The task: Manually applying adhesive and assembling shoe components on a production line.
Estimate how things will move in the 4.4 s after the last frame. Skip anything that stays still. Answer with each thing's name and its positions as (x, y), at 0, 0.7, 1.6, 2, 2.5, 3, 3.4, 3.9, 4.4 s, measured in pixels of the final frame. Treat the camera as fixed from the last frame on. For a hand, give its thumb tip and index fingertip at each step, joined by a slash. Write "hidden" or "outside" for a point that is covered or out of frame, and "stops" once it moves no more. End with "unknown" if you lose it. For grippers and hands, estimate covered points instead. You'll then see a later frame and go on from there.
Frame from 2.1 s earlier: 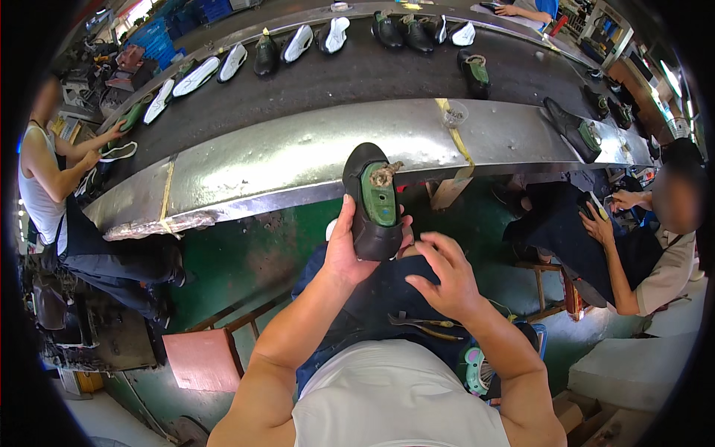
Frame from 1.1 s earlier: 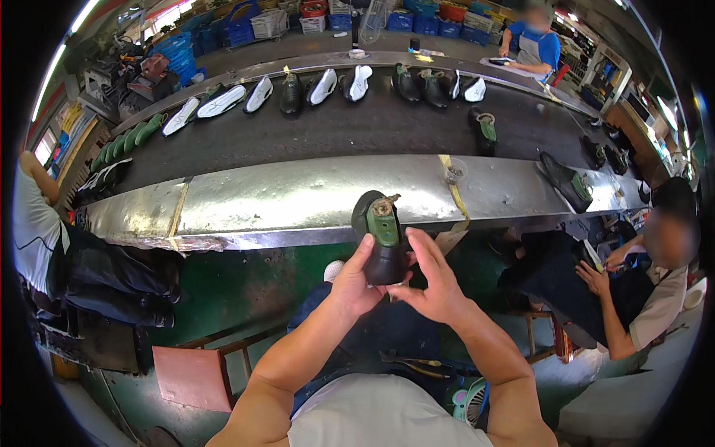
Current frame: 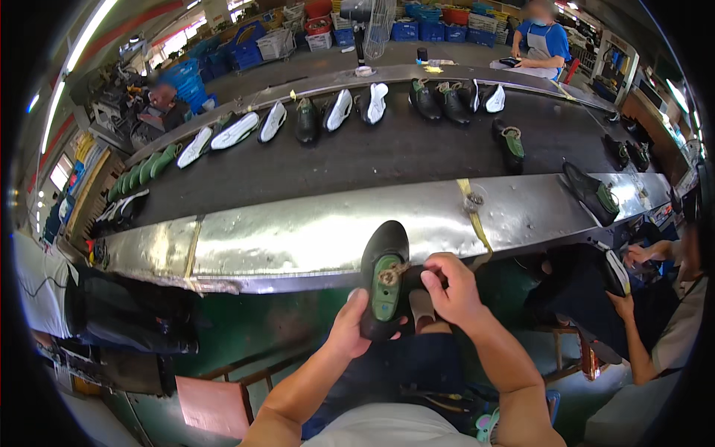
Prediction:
black laced shoe on a green last: (384, 279) (427, 136) stops
black shoe with white fabric bottom: (374, 103) (374, 103) (355, 142) (278, 233) (289, 230) (361, 364) (357, 365) (348, 360) (354, 362)
black shoe with white fabric bottom: (337, 111) (337, 111) (336, 128) (246, 212) (252, 223) stops
metal lasting pliers with yellowish handles: (438, 399) (438, 399) (438, 399) (438, 399) (424, 398) (454, 369) (376, 362) (364, 345) (398, 340)
left hand: (361, 284)/(393, 283) (388, 113)/(385, 116) (336, 150)/(321, 152) (257, 263)/(242, 240) (308, 206)/(293, 190) (358, 346)/(346, 311) (351, 341)/(349, 318) (340, 335)/(338, 316) (354, 354)/(346, 326)
right hand: (422, 278)/(427, 269) (438, 249)/(444, 237) (436, 250)/(443, 241) (419, 348)/(427, 339) (431, 412)/(434, 390) (449, 387)/(445, 380) (384, 378)/(374, 374) (375, 358)/(378, 349) (398, 361)/(393, 346)

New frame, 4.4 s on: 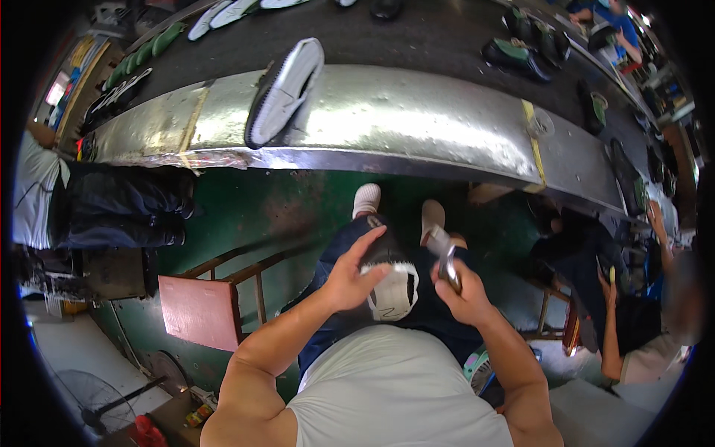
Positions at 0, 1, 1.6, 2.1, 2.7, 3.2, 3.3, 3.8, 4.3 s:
black shoe with white fabric bottom: (390, 277) (430, 281) (436, 283) (440, 278) (443, 278) (442, 276) (444, 276) (435, 278) (461, 268)
metal lasting pliers with yellowish handles: (446, 258) (446, 306) (436, 308) (445, 298) (458, 289) (473, 279) (467, 270) (441, 295) (474, 302)
left hand: (387, 267)/(382, 230) (403, 293)/(414, 264) (409, 293)/(406, 269) (415, 287)/(419, 264) (418, 292)/(426, 267) (422, 292)/(439, 273) (423, 293)/(439, 273) (407, 307)/(406, 265) (450, 278)/(460, 230)
right hand: (436, 283)/(433, 263) (436, 299)/(441, 287) (451, 325)/(451, 312) (454, 317)/(458, 310) (467, 302)/(469, 293) (469, 300)/(472, 300) (459, 290)/(464, 290) (443, 308)/(448, 306) (459, 318)/(459, 315)

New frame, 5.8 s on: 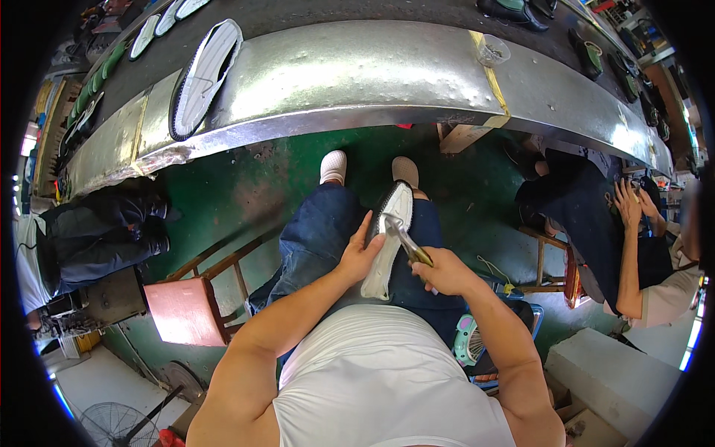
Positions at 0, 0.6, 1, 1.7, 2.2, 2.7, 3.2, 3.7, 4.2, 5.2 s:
black shoe with white fabric bottom: (388, 239) (393, 241) (387, 242) (395, 245) (387, 240) (395, 185) (424, 193) (432, 190) (335, 85) (316, 70)
metal lasting pliers with yellowish handles: (409, 244) (419, 221) (418, 243) (413, 288) (433, 260) (425, 284) stops
left hand: (382, 237)/(370, 212) (388, 243)/(392, 213) (386, 242)/(369, 213) (382, 275)/(369, 236) (374, 264)/(365, 231) (372, 227)/(364, 173) (383, 275)/(384, 193) (401, 271)/(384, 195) (285, 105)/(362, 95) (300, 53)/(350, 46)
right hand: (414, 265)/(414, 262) (419, 233)/(419, 246) (421, 266)/(428, 271) (428, 304)/(432, 304) (433, 279)/(434, 287) (422, 294)/(437, 248) (393, 274)/(415, 204) (408, 280)/(421, 203) (442, 294)/(454, 195) (338, 168)/(364, 69)

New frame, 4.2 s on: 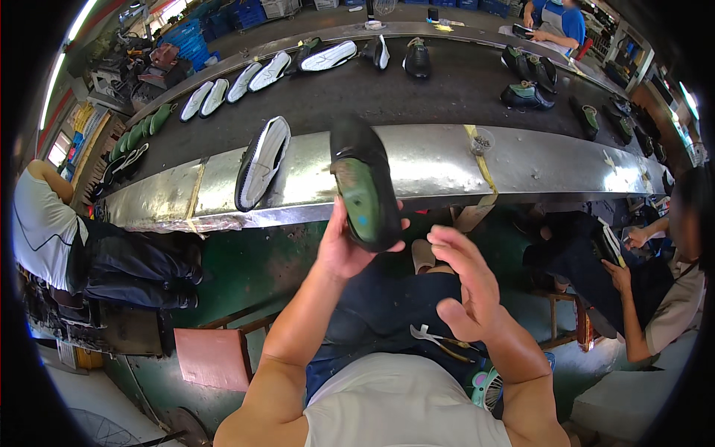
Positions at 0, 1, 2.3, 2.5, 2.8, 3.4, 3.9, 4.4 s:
black shoe with white fabric bottom: (366, 184) (355, 174) (347, 84) (359, 86) stops
black shoe with white fabric bottom: (263, 163) (263, 163) (263, 163) (263, 163) (263, 169) (366, 282) (376, 304) (373, 300)
metal lasting pliers with yellowish handles: (441, 342) (441, 342) (430, 302) (430, 306) (442, 303) (441, 304) (400, 303) (391, 290)
left hand: (332, 194)/(382, 189) (346, 164)/(374, 156) (347, 94)/(335, 88) (335, 95)/(323, 86) (280, 128)/(269, 127) (362, 257)/(365, 221) (371, 277)/(373, 252) (366, 271)/(369, 253)
right hand: (433, 305)/(436, 246) (367, 240)/(383, 171) (434, 319)/(444, 304) (436, 324)/(446, 308) (446, 320)/(452, 308) (437, 332)/(436, 322) (406, 325)/(398, 319) (400, 306)/(401, 294)

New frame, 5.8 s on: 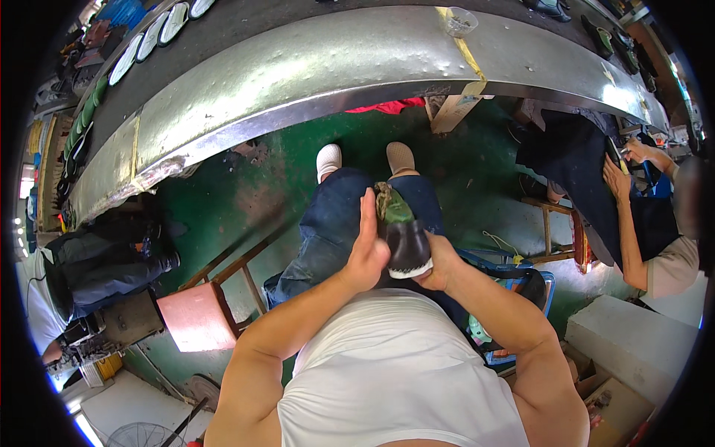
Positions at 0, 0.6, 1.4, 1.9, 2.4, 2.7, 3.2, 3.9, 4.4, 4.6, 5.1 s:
black shoe with white fabric bottom: (402, 232) (389, 186) (377, 181) (385, 213) (378, 225) (380, 215) (391, 185) (392, 226) (392, 220) stops
metal lasting pliers with yellowish handles: hidden (409, 258) (409, 258) (409, 258) (409, 258) (409, 258) (409, 265) (431, 259) (401, 250) (412, 234) (428, 201)
left hand: (398, 247)/(371, 195) (386, 218)/(369, 160) (383, 214)/(358, 163) (387, 250)/(374, 203) (393, 257)/(369, 222) (389, 245)/(366, 207) (382, 199)/(366, 157) (368, 248)/(376, 212) (360, 212)/(369, 212) (363, 214)/(367, 211) (382, 229)/(390, 201)
right hand: (418, 225)/(397, 234) (401, 213)/(401, 157) (389, 207)/(382, 160) (397, 218)/(397, 188) (392, 210)/(369, 192) (390, 200)/(372, 185) (428, 291)/(431, 261) (450, 284)/(443, 271) (417, 269)/(417, 252) (427, 253)/(425, 226) (433, 226)/(433, 218)

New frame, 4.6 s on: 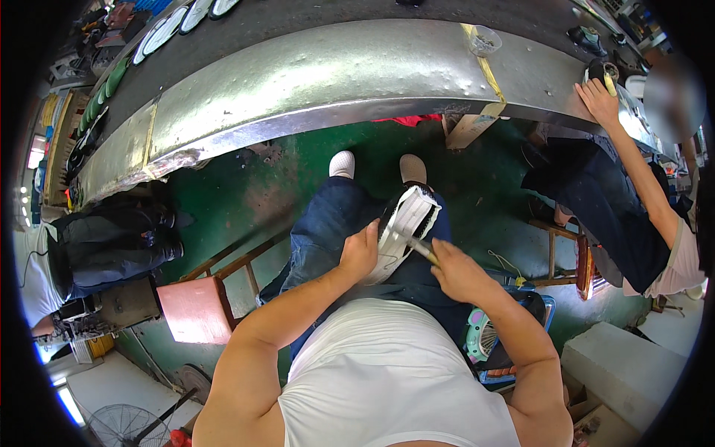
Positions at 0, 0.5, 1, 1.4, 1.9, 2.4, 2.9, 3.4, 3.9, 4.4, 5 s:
black shoe with white fabric bottom: (401, 231) (399, 232) (401, 235) (402, 231) (406, 210) (395, 233) (401, 235) (392, 233) (399, 234) (403, 239) (397, 236)
metal lasting pliers with yellowish handles: (421, 248) (440, 217) (419, 227) (408, 260) (461, 250) (425, 251) (426, 245) (412, 243) (420, 247) (427, 223) (412, 263)
left hand: (374, 224)/(378, 221) (392, 240)/(402, 213) (378, 247)/(372, 225) (380, 268)/(375, 223) (418, 214)/(408, 159) (382, 232)/(388, 208) (393, 227)/(384, 230) (384, 213)/(391, 208) (402, 219)/(396, 206) (413, 226)/(394, 207) (411, 225)/(396, 212)
right hand: (434, 268)/(434, 241) (443, 243)/(443, 235) (423, 250)/(428, 247) (417, 272)/(423, 269) (455, 267)/(450, 265) (431, 272)/(435, 261) (433, 268)/(436, 263) (415, 262)/(422, 259) (417, 267)/(408, 268) (434, 240)/(438, 247) (428, 281)/(429, 265)

